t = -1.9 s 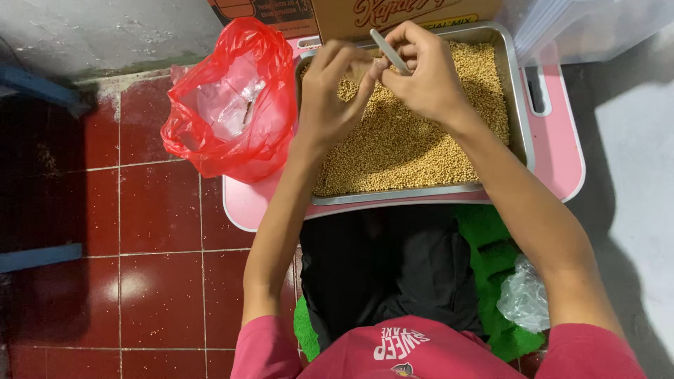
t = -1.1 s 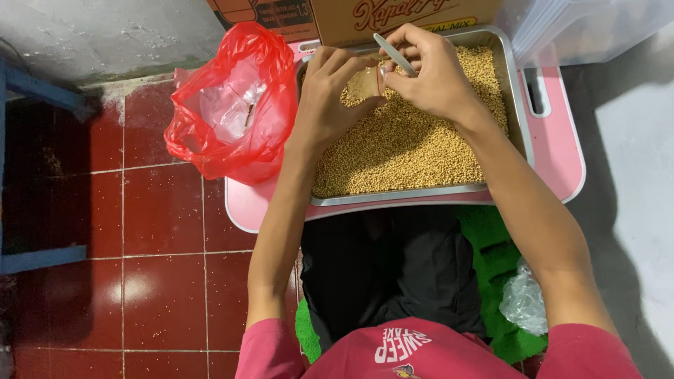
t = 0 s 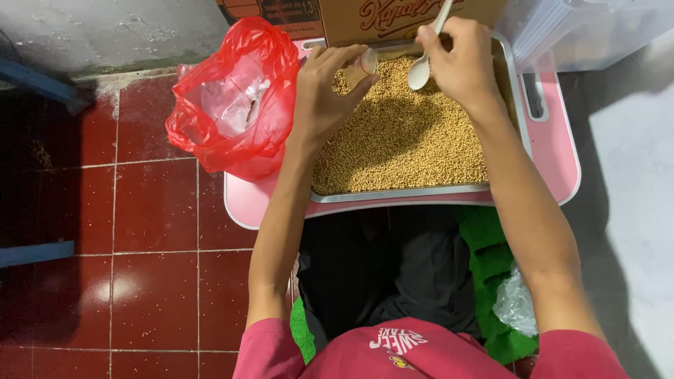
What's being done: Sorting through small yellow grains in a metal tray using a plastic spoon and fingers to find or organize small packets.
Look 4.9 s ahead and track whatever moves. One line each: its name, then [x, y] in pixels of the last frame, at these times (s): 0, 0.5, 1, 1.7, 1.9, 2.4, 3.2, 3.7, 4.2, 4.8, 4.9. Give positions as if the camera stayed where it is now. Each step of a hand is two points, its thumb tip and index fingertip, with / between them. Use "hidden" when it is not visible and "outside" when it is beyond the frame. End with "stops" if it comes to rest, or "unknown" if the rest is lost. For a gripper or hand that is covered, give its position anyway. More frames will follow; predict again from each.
white plastic spoon: [432, 42] [386, 89] [401, 66] [425, 39] [423, 41] [421, 39] [367, 72] [357, 120] [389, 92] [418, 46] [417, 45]
small clear zip bag: [361, 66] [354, 63] [358, 75] [366, 85] [367, 85] [369, 84] [336, 47] [342, 51] [356, 62] [372, 86] [373, 87]
left hand: [378, 77]/[366, 50] [369, 71]/[360, 45] [372, 87]/[364, 60] [381, 98]/[372, 75] [383, 98]/[374, 74] [386, 99]/[376, 76] [347, 54]/[334, 40] [353, 57]/[341, 44] [367, 70]/[358, 50] [380, 99]/[375, 77] [383, 100]/[375, 80]
right hand: [415, 30]/[415, 33] [376, 96]/[380, 97] [393, 55]/[396, 57] [423, 16]/[426, 25] [423, 15]/[427, 27] [415, 14]/[417, 30] [359, 75]/[361, 73] [359, 120]/[357, 115] [382, 86]/[382, 84] [415, 21]/[425, 16] [415, 19]/[421, 24]

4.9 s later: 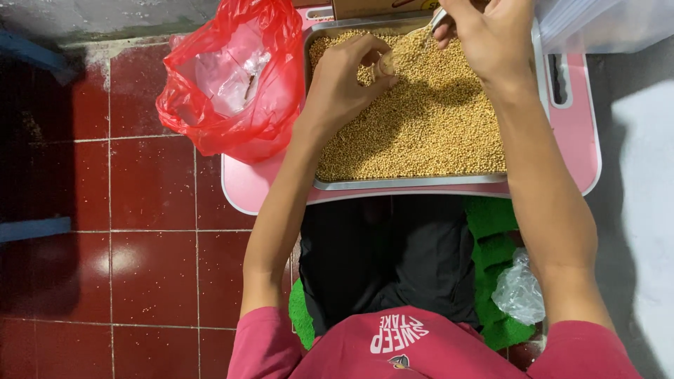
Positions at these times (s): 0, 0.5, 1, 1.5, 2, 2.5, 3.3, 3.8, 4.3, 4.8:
white plastic spoon: [439, 19] [438, 15] [443, 12] [436, 11] [434, 13] [401, 85] [397, 92] stops
small clear zip bag: [384, 65] [382, 64] [371, 50] [381, 60] [381, 62] [370, 34] [390, 46] [389, 53] [384, 58] [381, 62]
left hand: [395, 80]/[388, 58] [395, 76]/[386, 54] [384, 56]/[376, 41] [393, 70]/[384, 48] [394, 71]/[385, 49] [376, 41]/[381, 6] [378, 41]/[374, 55] [380, 53]/[383, 44] [384, 55]/[383, 50] [379, 55]/[380, 50]
right hand: outside outside outside outside outside [397, 80]/[396, 46] [403, 39]/[407, 33] [401, 45]/[404, 42] [395, 57]/[397, 50] [393, 56]/[392, 49]

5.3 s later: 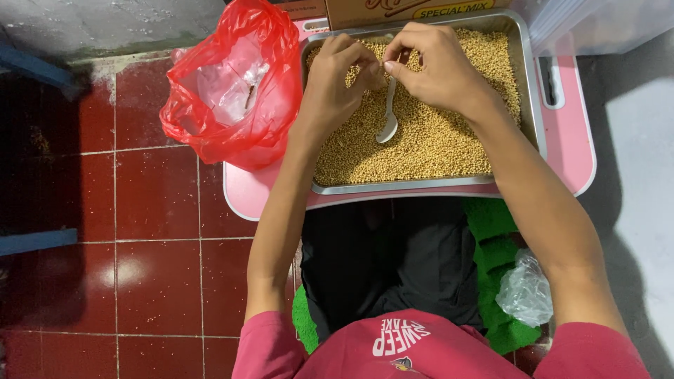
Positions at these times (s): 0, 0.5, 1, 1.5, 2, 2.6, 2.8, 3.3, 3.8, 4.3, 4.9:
white plastic spoon: [391, 98] [391, 98] [391, 98] [391, 98] [391, 98] [391, 98] [391, 98] [391, 98] [391, 98] [393, 99] [409, 45]
small clear zip bag: [376, 73] [372, 71] [373, 69] [377, 48] [377, 53] [374, 51] [375, 51] [375, 51] hidden hidden hidden
left hand: [376, 68]/[372, 69] [369, 63]/[368, 63] [362, 63]/[361, 64] [369, 48]/[365, 53] [370, 48]/[364, 49] [364, 47]/[360, 46] [364, 43]/[360, 49] [364, 42]/[366, 40] [343, 46]/[349, 33] [255, 115]/[258, 100] [255, 83]/[247, 82]
right hand: [386, 70]/[385, 64] [382, 66]/[383, 68] [385, 63]/[388, 60] [391, 46]/[394, 48] [390, 48]/[389, 48] [388, 51]/[389, 50] [385, 49]/[388, 44] [373, 66]/[383, 46] outside [380, 99]/[383, 72] [396, 52]/[402, 41]

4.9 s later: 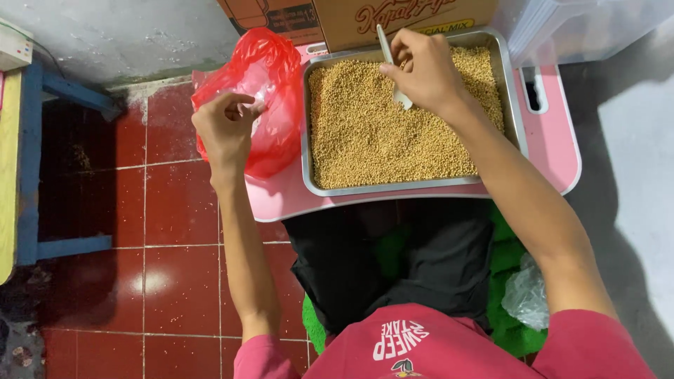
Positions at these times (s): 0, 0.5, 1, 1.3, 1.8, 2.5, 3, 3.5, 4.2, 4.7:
white plastic spoon: [392, 65] [387, 57] [386, 58] [389, 56] [393, 55] [389, 45] [385, 71] [414, 62] stops
small clear zip bag: [256, 109] [241, 108] [249, 113] [254, 110] [256, 105] [257, 76] [342, 39] [369, 55] [373, 74] [365, 81]
left hand: [262, 103]/[255, 102] [240, 109]/[239, 100] [237, 109]/[240, 100] [244, 107]/[247, 100] [245, 103]/[247, 94] [246, 71]/[252, 61] [327, 35]/[324, 29] [354, 45]/[354, 30] [383, 96]/[381, 52] [374, 99]/[369, 65]
right hand: [384, 71]/[388, 62] [382, 72]/[389, 62] [385, 70]/[387, 58] [388, 70]/[390, 58] [390, 67]/[392, 63] [379, 61]/[386, 62] [381, 63]/[388, 74] [388, 55]/[390, 55] [379, 65]/[386, 69] [407, 36]/[390, 60]

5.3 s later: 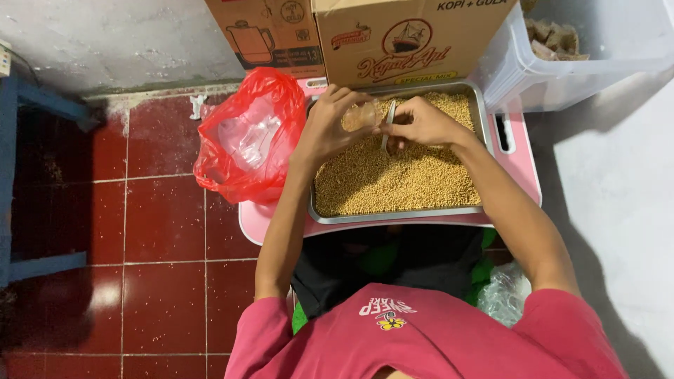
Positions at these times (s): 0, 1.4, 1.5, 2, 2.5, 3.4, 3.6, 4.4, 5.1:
white plastic spoon: [388, 128] [411, 96] [406, 100] [394, 108] [394, 123] [407, 101] [409, 103] [380, 128] [389, 135]
left hand: [372, 135]/[371, 103] [380, 136]/[370, 108] [377, 135]/[369, 108] [378, 123]/[371, 98] [375, 125]/[369, 103] [381, 138]/[371, 111] [381, 136]/[372, 115] [362, 100]/[365, 87] [374, 112]/[370, 95]
right hand: [385, 132]/[387, 140] [408, 87]/[406, 94] [406, 94]/[402, 100] [396, 110]/[391, 113] [395, 110]/[390, 117] [403, 92]/[403, 100] [409, 91]/[405, 96] [384, 134]/[378, 134] [389, 122]/[383, 126]

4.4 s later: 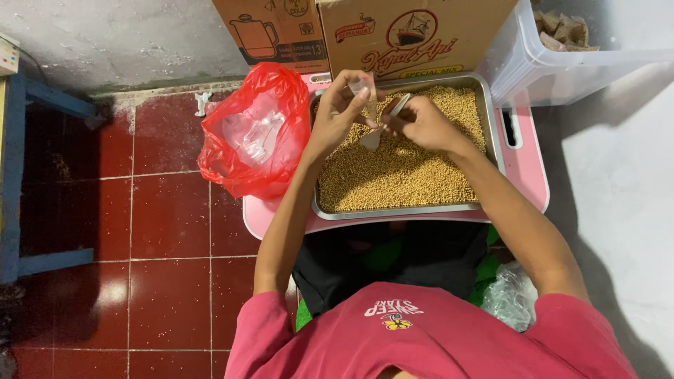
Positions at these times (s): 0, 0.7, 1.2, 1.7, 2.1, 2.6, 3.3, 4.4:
white plastic spoon: [386, 120] [395, 126] [434, 80] [414, 93] [426, 85] [400, 127] [396, 134] [396, 134]
small clear zip bag: [365, 100] [369, 100] [379, 114] [372, 116] [370, 111] stops
left hand: [368, 91]/[371, 77] [380, 103]/[376, 86] [391, 131]/[381, 106] [390, 126]/[380, 106] [387, 120]/[377, 100] [389, 118]/[381, 97] [383, 126]/[383, 100] [371, 98]/[372, 96]
right hand: [390, 126]/[384, 126] [395, 113]/[389, 118] [434, 70]/[430, 74] [410, 82]/[408, 89] [422, 75]/[420, 85] [399, 132]/[409, 113] [386, 119]/[384, 116] [384, 103]/[382, 95]

